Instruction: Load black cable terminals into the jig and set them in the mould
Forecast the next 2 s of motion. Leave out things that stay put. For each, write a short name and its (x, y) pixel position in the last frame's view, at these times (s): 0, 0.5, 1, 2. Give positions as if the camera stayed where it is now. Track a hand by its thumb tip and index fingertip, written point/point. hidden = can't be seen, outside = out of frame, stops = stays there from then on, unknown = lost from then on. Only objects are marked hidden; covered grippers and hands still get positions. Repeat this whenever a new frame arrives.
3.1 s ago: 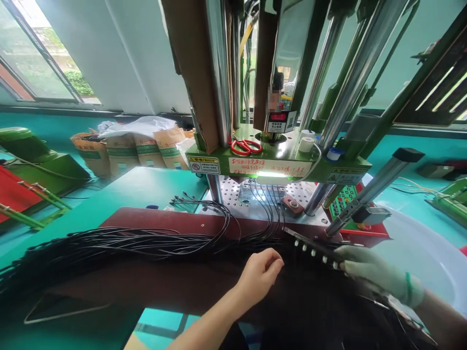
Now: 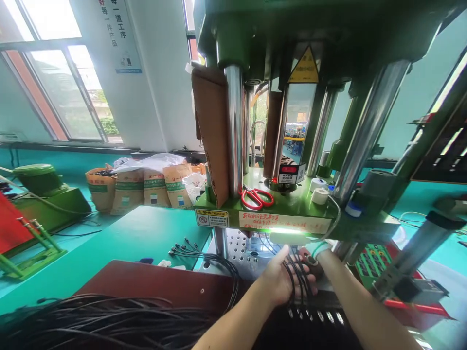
bunch of black cables with moulded plugs: (298, 279) outside (177, 256) (202, 258)
metal jig bar: hidden (282, 248) (297, 270) (282, 275)
left hand: (288, 247)/(303, 258) outside (174, 239)/(175, 246) (232, 291)/(245, 288)

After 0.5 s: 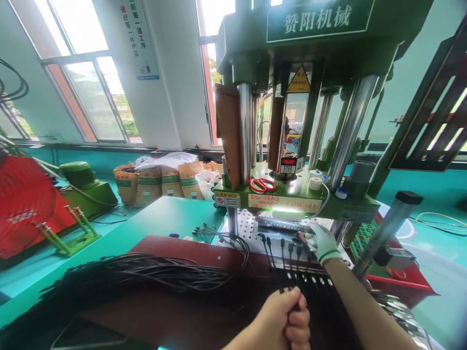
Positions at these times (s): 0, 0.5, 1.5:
bunch of black cables with moulded plugs: (289, 284) (200, 229) (218, 232)
metal jig bar: (283, 228) (295, 246) (283, 248)
left hand: (301, 289)/(301, 306) (196, 217)/(198, 222) (242, 257)/(252, 256)
right hand: (309, 221)/(307, 226) (323, 244)/(323, 245) (338, 276)/(317, 265)

